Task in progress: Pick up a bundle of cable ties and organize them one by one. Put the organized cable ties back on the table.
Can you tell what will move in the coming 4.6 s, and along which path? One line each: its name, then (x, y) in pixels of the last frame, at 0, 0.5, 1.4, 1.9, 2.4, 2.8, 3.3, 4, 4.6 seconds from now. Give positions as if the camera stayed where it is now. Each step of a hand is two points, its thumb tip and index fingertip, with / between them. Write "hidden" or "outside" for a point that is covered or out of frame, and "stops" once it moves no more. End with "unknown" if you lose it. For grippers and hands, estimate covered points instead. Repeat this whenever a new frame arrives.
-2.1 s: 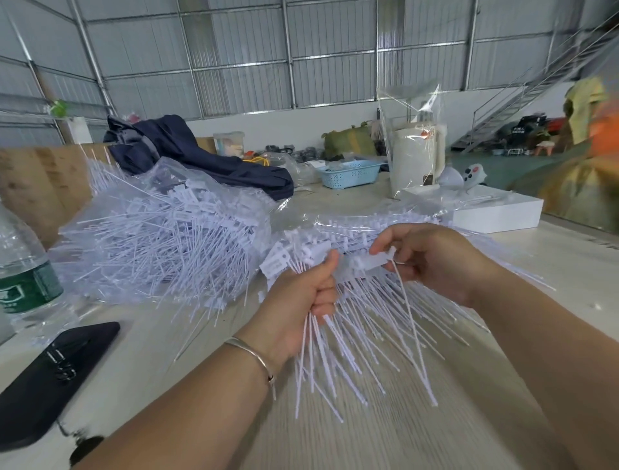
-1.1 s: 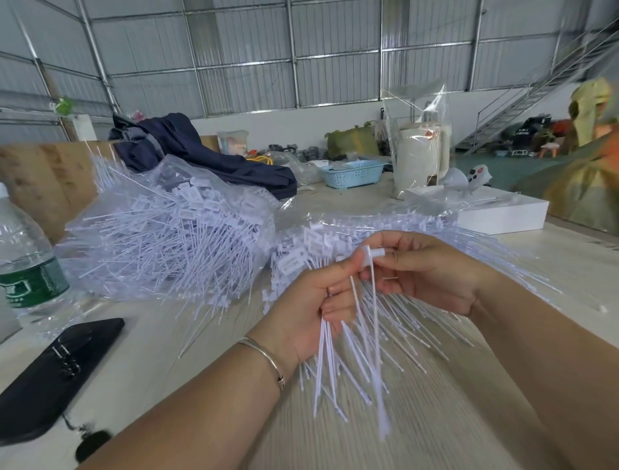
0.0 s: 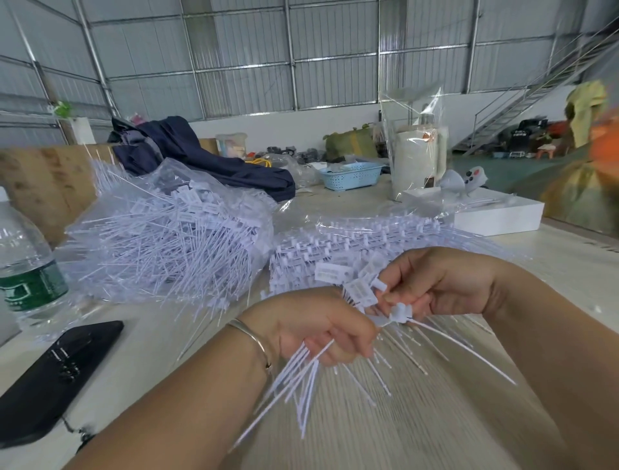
bundle of white cable ties: (340, 315) (331, 289) (315, 237) (204, 195) (204, 229) (197, 197) (196, 193) hidden hidden
left hand: (364, 356)/(343, 324) (367, 257)/(371, 277) (333, 226)/(339, 252) (205, 209)/(213, 219) (206, 255)/(215, 255) (194, 199)/(194, 192) (203, 213)/(192, 196) (292, 264)/(284, 273) (284, 274)/(291, 286)
right hand: (389, 306)/(385, 314) (370, 253)/(365, 243) (333, 286)/(314, 281) (280, 226)/(298, 236) (264, 189)/(265, 225) (254, 201)/(264, 233) (251, 222)/(248, 241) (367, 274)/(372, 272) (386, 254)/(391, 259)

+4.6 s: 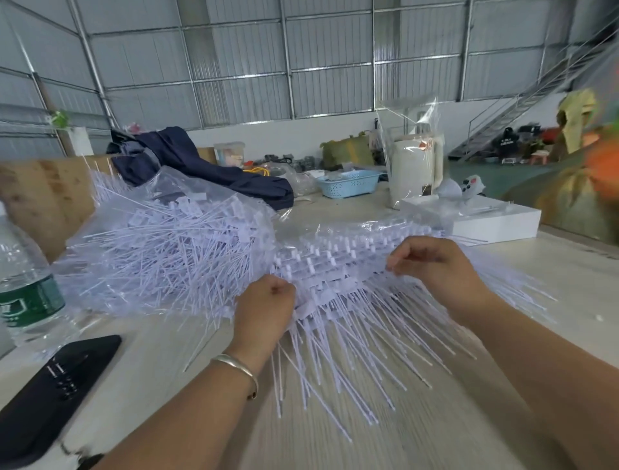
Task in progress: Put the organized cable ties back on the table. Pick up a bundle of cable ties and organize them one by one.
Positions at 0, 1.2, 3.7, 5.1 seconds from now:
bundle of white cable ties: hidden (344, 303) (323, 329) (338, 283)
left hand: (285, 285)/(292, 298) (334, 299)/(323, 285) (310, 291)/(300, 273) (305, 247)/(330, 277)
right hand: (388, 264)/(392, 270) (391, 286)/(418, 293) (338, 296)/(320, 289) (373, 244)/(374, 233)

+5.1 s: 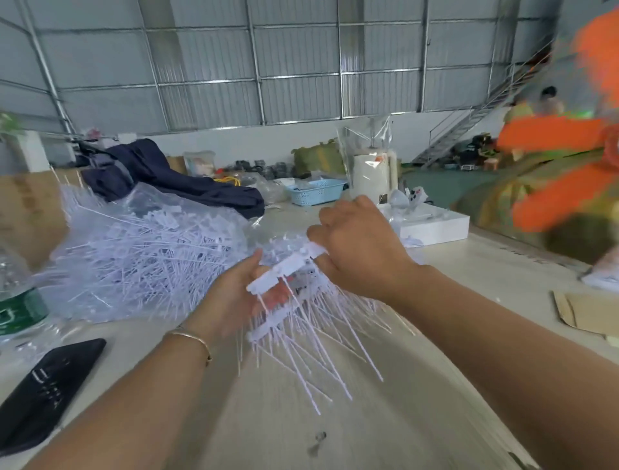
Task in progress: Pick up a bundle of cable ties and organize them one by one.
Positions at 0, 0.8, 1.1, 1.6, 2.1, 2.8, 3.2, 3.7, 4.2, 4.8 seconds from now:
bundle of white cable ties: (295, 281) (306, 297) (306, 304) (302, 296) (305, 321) (296, 292) (292, 291) (295, 299) (293, 293) (291, 295)
left hand: (269, 253)/(290, 276) (293, 290)/(296, 290) (299, 297)/(301, 299) (284, 280)/(269, 289) (286, 324)/(263, 321) (293, 281)/(265, 284) (289, 282)/(291, 288) (301, 298)/(294, 293) (274, 269)/(260, 286) (294, 286)/(296, 283)
right hand: (319, 249)/(321, 241) (309, 275)/(311, 280) (300, 292)/(300, 295) (308, 275)/(308, 267) (303, 302)/(309, 302) (306, 269)/(309, 265) (320, 262)/(321, 271) (302, 281)/(309, 291) (319, 274)/(317, 268) (309, 269)/(313, 273)

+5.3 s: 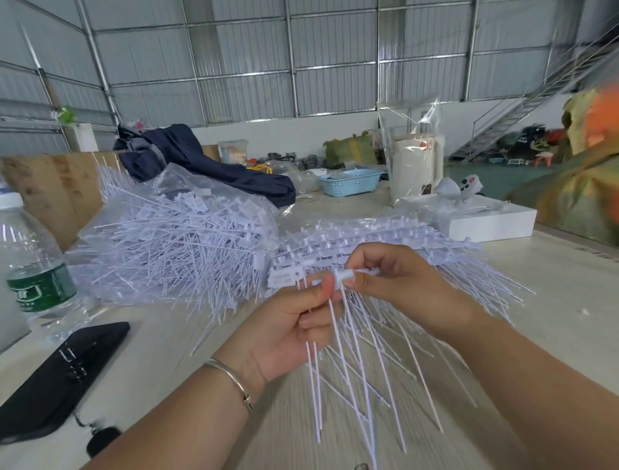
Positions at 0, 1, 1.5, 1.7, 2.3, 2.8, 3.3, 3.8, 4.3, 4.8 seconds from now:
bundle of white cable ties: (334, 300) (327, 290) (331, 305) (329, 300) (294, 296) (318, 293) (316, 292) (328, 305) (314, 295) (310, 294)
left hand: (341, 288)/(341, 291) (334, 276)/(329, 277) (345, 293)/(350, 293) (348, 274)/(347, 286) (321, 291)/(313, 298) (311, 254)/(318, 291) (337, 290)/(330, 282) (347, 291)/(351, 295) (329, 290)/(317, 291) (305, 262)/(315, 276)
right hand: (342, 277)/(347, 284) (350, 265)/(356, 264) (342, 291)/(345, 295) (345, 280)/(352, 285) (384, 263)/(381, 260) (368, 261)/(370, 272) (357, 266)/(367, 269) (334, 292)/(345, 297) (356, 272)/(359, 265) (364, 265)/(367, 270)

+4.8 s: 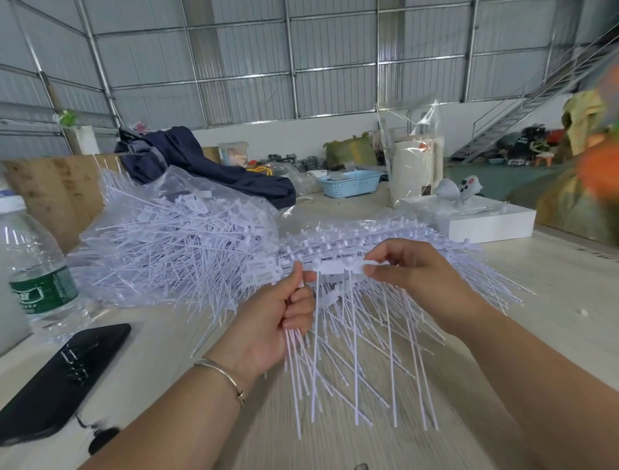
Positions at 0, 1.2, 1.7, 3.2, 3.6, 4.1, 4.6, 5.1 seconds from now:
bundle of white cable ties: (309, 296) (331, 309) (315, 299) (325, 303) (301, 302) (310, 299) (313, 301) (324, 305)
left hand: (304, 263)/(315, 277) (351, 291)/(370, 306) (336, 284)/(304, 290) (351, 274)/(346, 291) (339, 290)/(323, 301) (320, 266)/(318, 287) (341, 284)/(319, 293) (350, 272)/(349, 288)
right hand: (363, 267)/(366, 271) (339, 296)/(348, 300) (374, 280)/(366, 271) (349, 283)/(361, 287) (370, 292)/(374, 282) (376, 276)/(367, 270) (362, 283)/(362, 284) (349, 283)/(354, 284)

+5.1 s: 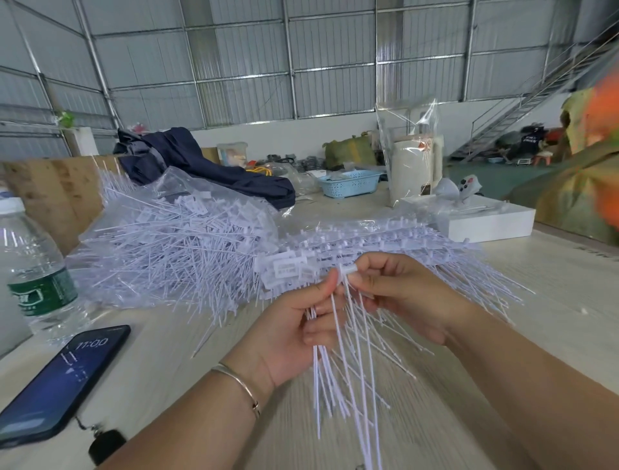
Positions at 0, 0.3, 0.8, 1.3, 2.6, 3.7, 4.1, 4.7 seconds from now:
bundle of white cable ties: (324, 305) (313, 304) (317, 310) (311, 304) (312, 302) (318, 309) (276, 293) (277, 221)
left hand: (350, 272)/(349, 289) (347, 278)/(338, 295) (349, 330)/(315, 317) (325, 265)/(323, 295) (333, 271)/(321, 293) (334, 271)/(355, 303) (274, 227)/(285, 270) (287, 227)/(311, 238)
right hand: (349, 283)/(353, 284) (358, 272)/(350, 269) (362, 299)/(356, 303) (368, 287)/(349, 277) (353, 271)/(356, 269) (357, 272)/(355, 264) (301, 332)/(293, 315) (295, 282)/(281, 252)

